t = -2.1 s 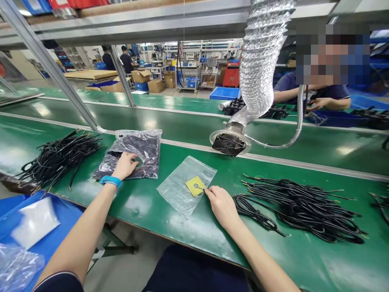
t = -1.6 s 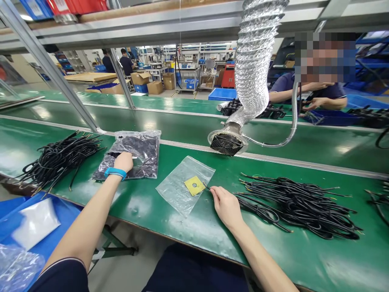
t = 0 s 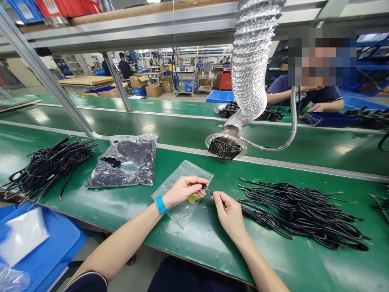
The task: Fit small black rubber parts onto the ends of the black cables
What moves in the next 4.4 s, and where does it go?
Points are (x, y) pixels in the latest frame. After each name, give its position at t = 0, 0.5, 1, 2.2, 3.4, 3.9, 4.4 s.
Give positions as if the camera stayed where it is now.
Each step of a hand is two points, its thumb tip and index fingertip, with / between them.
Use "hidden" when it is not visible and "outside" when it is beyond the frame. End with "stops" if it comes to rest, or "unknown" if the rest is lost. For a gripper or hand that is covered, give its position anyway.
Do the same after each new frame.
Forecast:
coiled black cable: (263, 217) hidden hidden (246, 228) (248, 243) (249, 240) (381, 207)
pile of coiled black cables: (307, 213) (307, 213) (307, 213) (307, 213) (252, 184) (265, 190) (270, 193)
small black rubber part: (205, 187) (217, 190) (218, 191) (212, 220) (209, 225) (204, 214) (235, 193)
left hand: (205, 186)/(209, 183) (210, 194)/(212, 185) (211, 195)/(212, 189) (215, 222)/(216, 221) (216, 230)/(215, 227) (209, 217)/(209, 217) (261, 178)/(252, 165)
right hand: (214, 194)/(211, 199) (215, 198)/(215, 195) (214, 199)/(213, 195) (246, 221)/(250, 201) (246, 193)/(255, 169) (239, 250)/(241, 240) (316, 166)/(321, 180)

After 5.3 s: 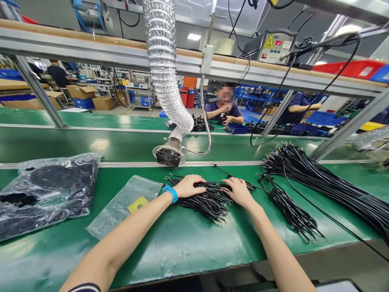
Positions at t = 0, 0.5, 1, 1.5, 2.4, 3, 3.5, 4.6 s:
coiled black cable: (246, 186) (250, 195) (248, 197) (245, 200) stops
coiled black cable: hidden hidden (191, 229) (185, 219) (193, 223) (196, 223) (191, 222) (196, 222)
small black rubber part: (215, 165) (238, 172) stops
small black rubber part: hidden hidden hidden hidden (56, 198) (147, 189) (150, 194) (153, 204)
left hand: (205, 190)/(206, 183) (158, 176)/(160, 175) (62, 205)/(58, 210) (76, 195)/(80, 193) (54, 198)/(60, 194) (146, 191)/(147, 185) (150, 194)/(156, 187) (150, 204)/(157, 201)
right hand: (221, 188)/(221, 182) (240, 174)/(247, 166) (157, 208)/(168, 211) (150, 209)/(150, 204) (158, 205)/(157, 205) (161, 201)/(159, 207) (160, 199)/(159, 207) (158, 206)/(158, 211)

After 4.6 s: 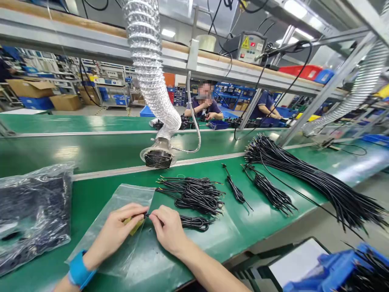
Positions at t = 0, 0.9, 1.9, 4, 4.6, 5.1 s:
coiled black cable: (194, 223) (193, 223) (196, 222) hidden (229, 199) (229, 199)
small black rubber part: (146, 215) (154, 214) (150, 217) hidden (219, 168) (219, 168)
small black rubber part: hidden hidden hidden hidden (17, 229) (111, 191)
left hand: (143, 215)/(150, 210) (143, 219)/(145, 196) (147, 220)/(150, 198) (7, 232)/(10, 229) (12, 234)/(19, 221) (111, 195)/(117, 186)
right hand: (152, 215)/(152, 220) (151, 215)/(149, 220) (155, 220)/(157, 230) (177, 178)/(174, 174) (143, 220)/(139, 220) (149, 207)/(146, 206)

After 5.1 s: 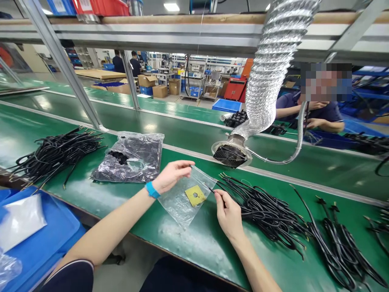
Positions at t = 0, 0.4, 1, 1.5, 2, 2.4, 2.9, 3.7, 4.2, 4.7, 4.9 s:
coiled black cable: (255, 217) (260, 214) (257, 214) (258, 213) (259, 215) (262, 216) (265, 217) (351, 254) (351, 249) stops
coiled black cable: hidden hidden hidden hidden hidden hidden hidden hidden (266, 216) (278, 230) (259, 229)
small black rubber part: (192, 165) (207, 180) (206, 180) (211, 191) (213, 192) (213, 193) (214, 193) hidden hidden hidden hidden
left hand: (194, 169)/(195, 163) (208, 181)/(212, 177) (208, 182)/(209, 178) (209, 190)/(214, 180) (211, 191)/(214, 178) (210, 191)/(211, 176) (212, 193)/(215, 178) (198, 175)/(199, 172) (139, 164)/(137, 163) (149, 161)/(147, 157) (141, 160)/(139, 158)
right hand: (216, 194)/(213, 192) (221, 192)/(216, 190) (215, 193)/(212, 191) (217, 195)/(214, 197) (217, 193)/(213, 199) (218, 195)/(214, 196) (217, 195)/(214, 200) (339, 209)/(356, 217) (227, 192)/(227, 194) (242, 185)/(242, 179) (208, 198)/(205, 195)

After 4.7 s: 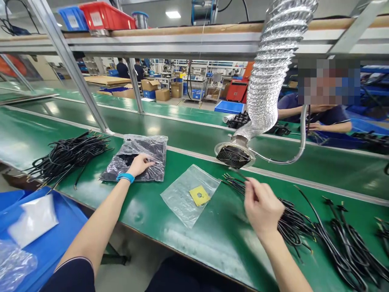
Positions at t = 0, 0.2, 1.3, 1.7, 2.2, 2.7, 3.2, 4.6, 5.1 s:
coiled black cable: (283, 227) (264, 227) (273, 226) (272, 225) (271, 228) (271, 228) (271, 227) (358, 258) hidden
small black rubber part: hidden (147, 161) (210, 176) (213, 180) (215, 191) (219, 197) (219, 193) hidden hidden
left hand: (154, 163)/(153, 159) (146, 162)/(145, 160) (210, 178)/(212, 171) (213, 181)/(215, 177) (216, 195)/(216, 189) (221, 200)/(222, 196) (221, 196)/(219, 184) (199, 172)/(196, 168) (143, 158)/(143, 159)
right hand: (246, 184)/(246, 179) (213, 198)/(210, 195) (226, 196)/(223, 191) (223, 196)/(220, 194) (221, 197)/(219, 198) (223, 198)/(221, 204) (221, 198)/(219, 197) (346, 211)/(364, 214) unknown

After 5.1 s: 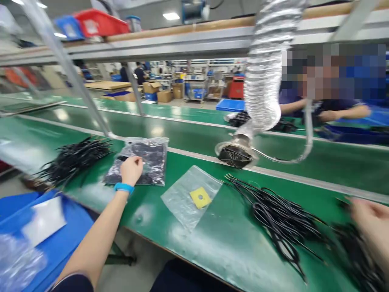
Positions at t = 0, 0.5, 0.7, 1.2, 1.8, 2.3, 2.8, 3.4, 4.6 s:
coiled black cable: (286, 243) (262, 216) (267, 240) (261, 239) (269, 237) (269, 238) (270, 240) (270, 241) (267, 239)
small black rubber part: hidden hidden (144, 162) (137, 156) (209, 180) (206, 182) (209, 184) (208, 182) (210, 194)
left hand: (141, 161)/(141, 161) (152, 165)/(151, 161) (147, 165)/(146, 164) (143, 158)/(139, 154) (209, 180)/(214, 175) (211, 187)/(211, 179) (211, 185)/(212, 178) (208, 185)/(210, 178) (212, 199)/(211, 194)

